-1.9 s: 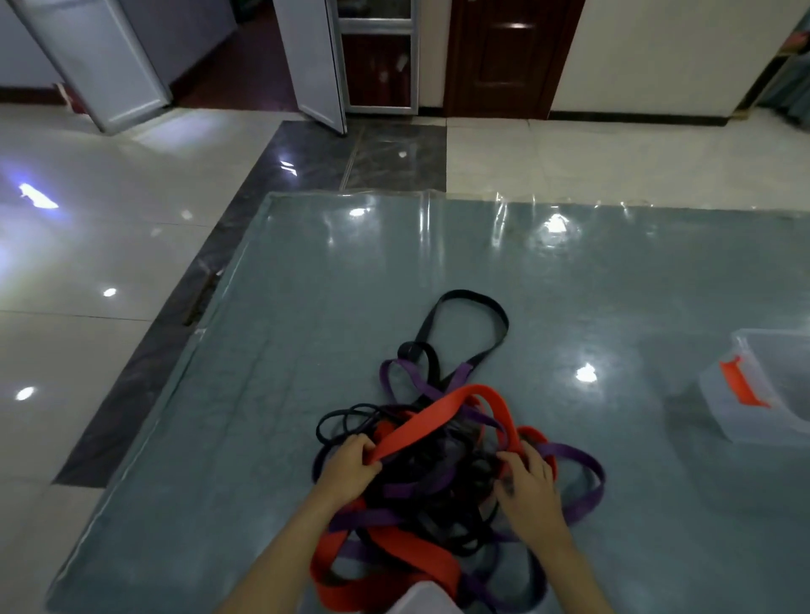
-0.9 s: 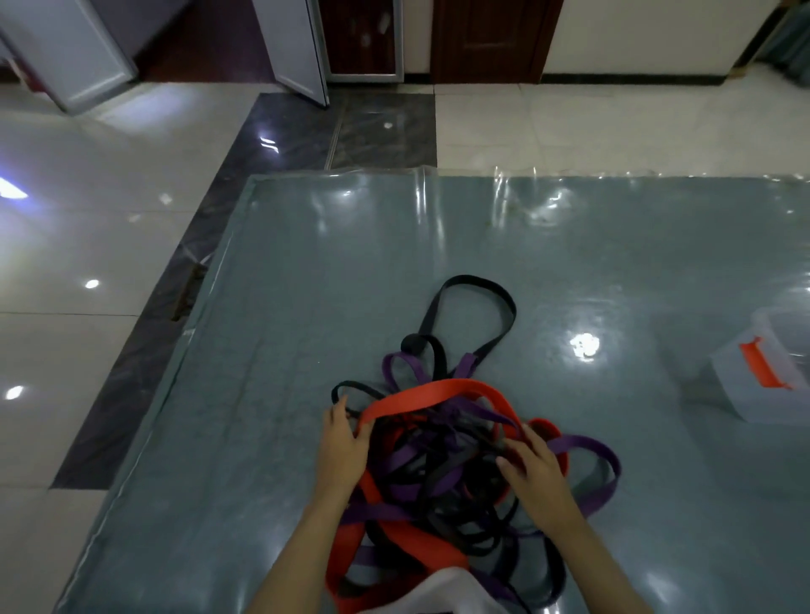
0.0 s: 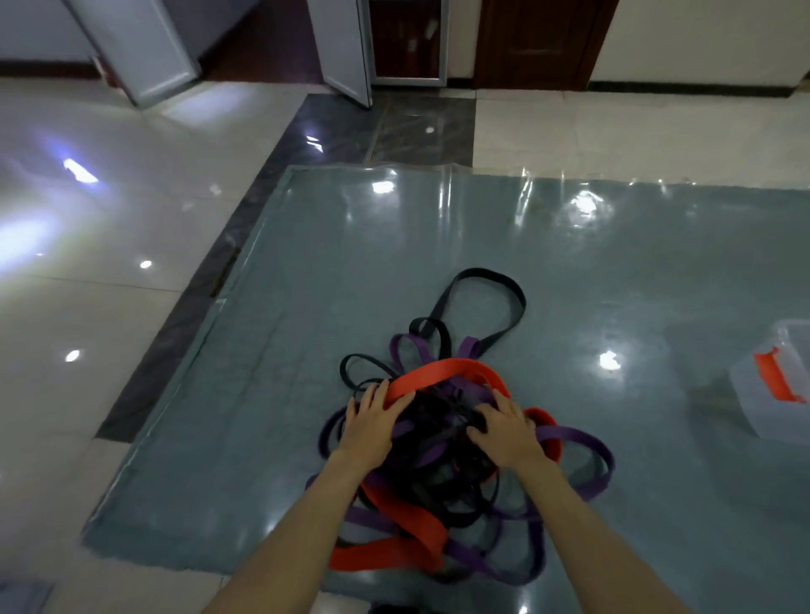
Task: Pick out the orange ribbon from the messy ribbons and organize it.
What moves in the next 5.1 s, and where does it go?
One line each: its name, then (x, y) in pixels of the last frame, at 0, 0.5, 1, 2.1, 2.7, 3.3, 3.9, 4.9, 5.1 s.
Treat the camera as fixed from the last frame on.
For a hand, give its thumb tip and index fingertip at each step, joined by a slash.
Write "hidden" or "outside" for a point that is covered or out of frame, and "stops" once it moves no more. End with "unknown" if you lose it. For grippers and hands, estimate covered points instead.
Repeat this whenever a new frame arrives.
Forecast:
orange ribbon: (433, 372) (462, 356) (455, 354) (429, 373) (416, 369) (411, 361) (387, 370) (411, 407) (411, 407)
tangle of purple and thin black ribbons: (437, 449) (446, 456) (444, 457) (452, 466) (445, 457) (429, 470) (433, 449) (438, 457) (439, 460)
left hand: (381, 434)/(408, 386) (390, 411)/(397, 355) (398, 423)/(398, 367) (371, 406)/(371, 362) (364, 415)/(365, 361) (364, 413)/(360, 365) (362, 428)/(353, 375) (371, 454)/(379, 432) (398, 469)/(409, 450)
right hand: (468, 430)/(476, 410) (495, 475)/(477, 455) (484, 419)/(514, 440) (524, 513)/(527, 512) (454, 423)/(455, 405) (401, 421)/(416, 396) (443, 401)/(435, 379) (438, 508)/(449, 435) (433, 446)/(441, 408)

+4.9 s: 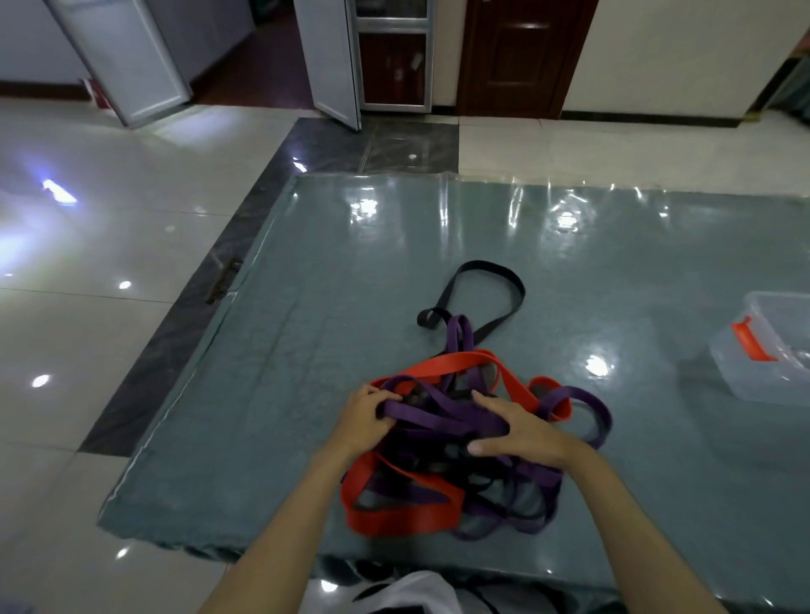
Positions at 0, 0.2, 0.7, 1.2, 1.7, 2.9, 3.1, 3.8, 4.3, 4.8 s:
orange ribbon: (437, 366) (437, 366) (437, 366) (439, 364) (442, 355) (429, 334) (444, 347) (471, 356) (472, 342) (462, 277)
tangle of purple and thin black ribbons: (453, 430) (455, 432) (453, 443) (458, 444) (463, 440) (463, 440) (470, 437) (485, 442) (469, 426) (469, 426)
left hand: (395, 419)/(401, 401) (424, 428)/(433, 411) (426, 474)/(442, 431) (384, 378)/(375, 363) (409, 398)/(404, 375) (400, 354)/(394, 343) (401, 357)/(396, 347) (419, 357)/(414, 347) (432, 322)/(429, 312) (396, 295)/(393, 290)
right hand: (470, 448)/(470, 395) (463, 392)/(463, 369) (449, 421)/(454, 415) (459, 414)/(455, 407) (475, 364)/(471, 354) (483, 346)/(493, 348) (521, 364)/(534, 388) (582, 450)/(598, 460) (550, 388)/(549, 389) (543, 301)/(551, 285)

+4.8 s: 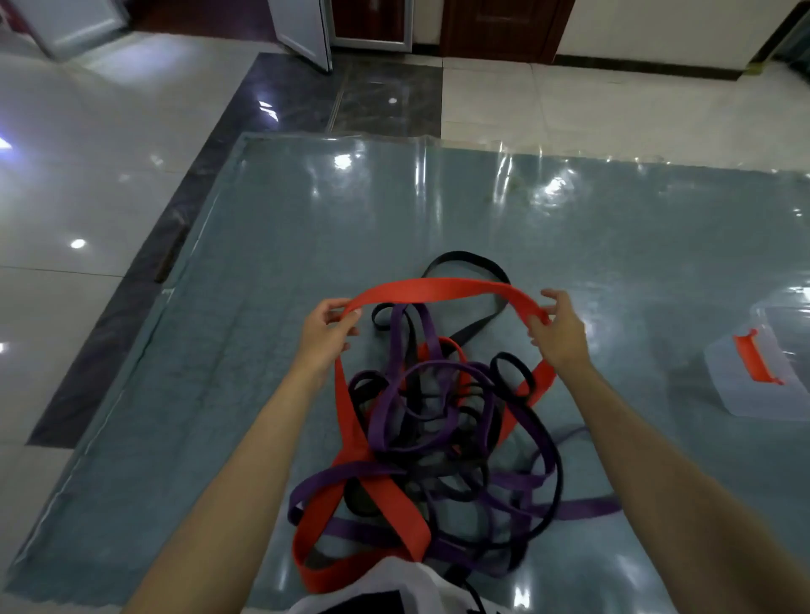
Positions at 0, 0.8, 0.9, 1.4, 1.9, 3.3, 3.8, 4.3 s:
orange ribbon: (437, 290) (419, 336) (428, 333) (415, 288) (381, 295) (342, 459) (346, 461) (341, 442)
tangle of purple and thin black ribbons: (445, 430) (445, 430) (445, 430) (445, 430) (436, 399) (438, 406) (438, 412) (444, 413)
left hand: (357, 311)/(354, 304) (350, 374)/(362, 359) (346, 373)/(356, 350) (324, 333)/(308, 303) (314, 395)/(316, 370) (339, 488)/(325, 480) (377, 460)/(364, 506) (341, 438)/(343, 444)
right hand: (531, 314)/(541, 295) (525, 363)/(527, 372) (531, 352)/(532, 358) (508, 268)/(509, 253) (488, 373)/(489, 347) (401, 508)/(413, 512) (392, 503)/(408, 507) (422, 515)/(411, 512)

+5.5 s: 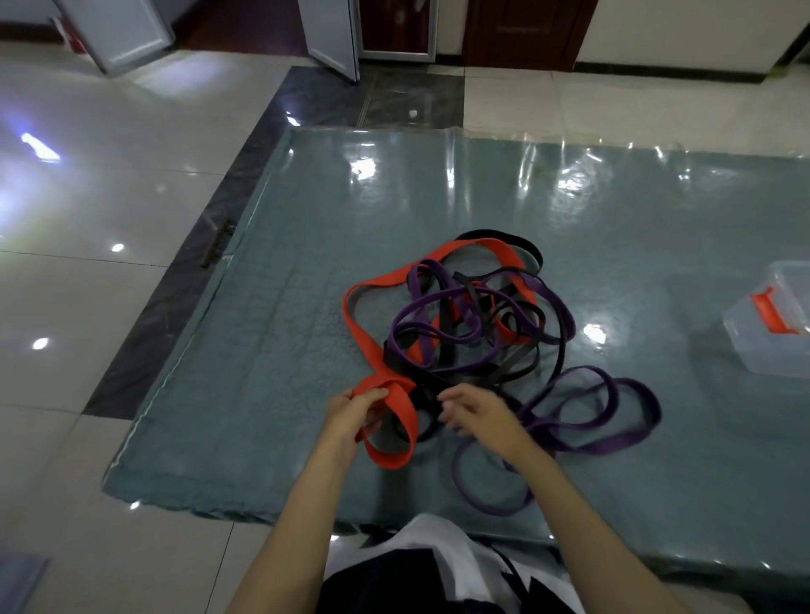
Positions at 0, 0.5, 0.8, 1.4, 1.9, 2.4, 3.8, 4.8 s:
orange ribbon: (386, 377) (379, 374) (389, 387) (385, 388) (395, 380) (398, 359) (392, 362) (399, 338)
tangle of purple and thin black ribbons: (487, 348) (487, 348) (487, 348) (487, 348) (483, 324) (483, 308) (498, 335) (483, 341)
wide black ribbon: (445, 327) (445, 327) (445, 327) (445, 327) (429, 358) (423, 348) (433, 362) (441, 354)
left hand: (387, 393)/(384, 390) (335, 367)/(345, 383) (295, 407)/(283, 417) (364, 376)/(367, 380) (389, 386)/(387, 380) (391, 377)/(391, 361) (411, 324)/(408, 324) (415, 290)/(436, 307)
right hand: (448, 404)/(441, 402) (405, 429)/(416, 430) (422, 426)/(434, 440) (399, 428)/(398, 418) (418, 368)/(414, 344) (426, 334)/(427, 332) (464, 379)/(464, 374) (475, 285)/(481, 278)

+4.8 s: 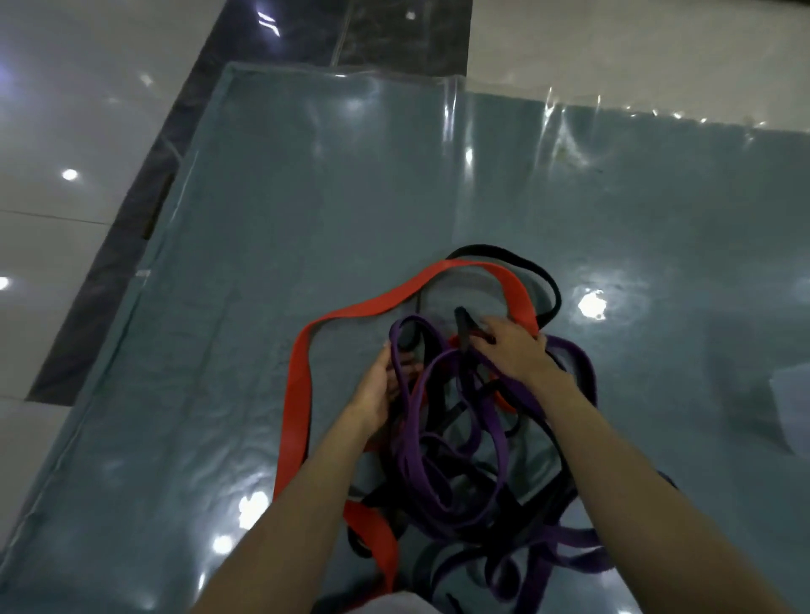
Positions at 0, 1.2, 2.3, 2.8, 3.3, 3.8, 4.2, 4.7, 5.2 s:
orange ribbon: (367, 405) (370, 441) (394, 401) (396, 396) (395, 393) (386, 402) (389, 397) stops
tangle of purple and thin black ribbons: (475, 437) (488, 451) (522, 436) (541, 437) (528, 473) (531, 446) (556, 445) (570, 459) (584, 463)
wide black ribbon: (424, 380) (406, 454) (400, 421) (424, 419) (425, 413) (423, 403) (429, 402) (428, 426) (425, 491)
left hand: (390, 340)/(418, 359) (395, 481)/(371, 496) (366, 436)/(360, 434) (349, 432)/(342, 420) (359, 429)/(355, 411) (330, 424)/(340, 408) (333, 429)/(339, 415) (365, 450)/(354, 450) (339, 502)/(347, 486)
right hand: (470, 338)/(478, 319) (518, 509)/(534, 458) (580, 451)/(586, 434) (650, 474)/(680, 461) (493, 412)/(495, 388) (477, 404)/(480, 356) (629, 410)/(636, 384) (624, 460)/(661, 442) (429, 561)/(419, 512)

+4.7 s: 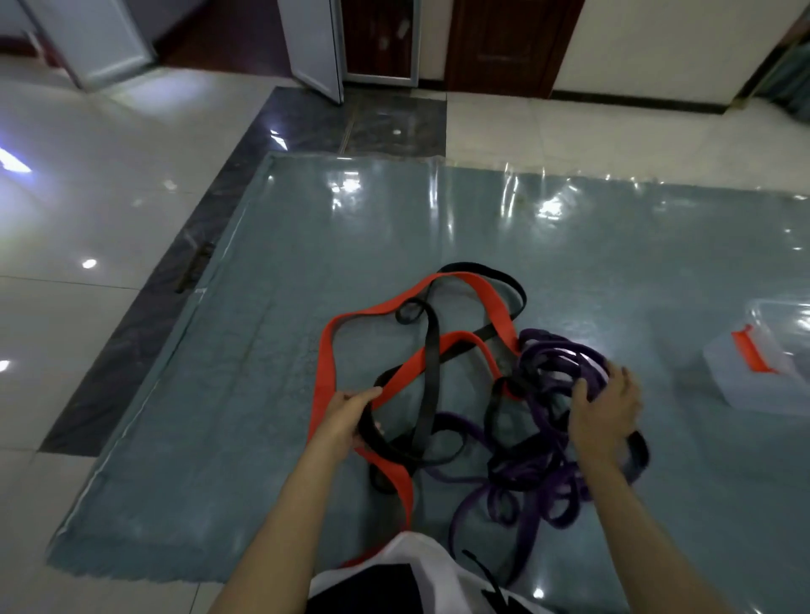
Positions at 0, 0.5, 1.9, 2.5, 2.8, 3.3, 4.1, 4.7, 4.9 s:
wide black ribbon: (432, 370) (432, 396) (431, 365) (404, 402) (410, 376) (404, 375) (427, 363) (455, 390) (458, 388)
left hand: (384, 393)/(374, 401) (368, 412)/(372, 409) (340, 384)/(346, 369) (328, 369)/(324, 376) (350, 391)/(337, 382) (355, 380)/(344, 373) (346, 407)/(328, 384) (327, 433)/(330, 419) (332, 429)/(331, 419)
right hand: (581, 386)/(606, 370) (439, 486)/(428, 446) (498, 357)/(498, 344) (454, 461)/(466, 450) (434, 401)/(441, 410) (391, 408)/(411, 415) (496, 362)/(487, 370) (565, 332)/(565, 332) (569, 335)/(571, 331)

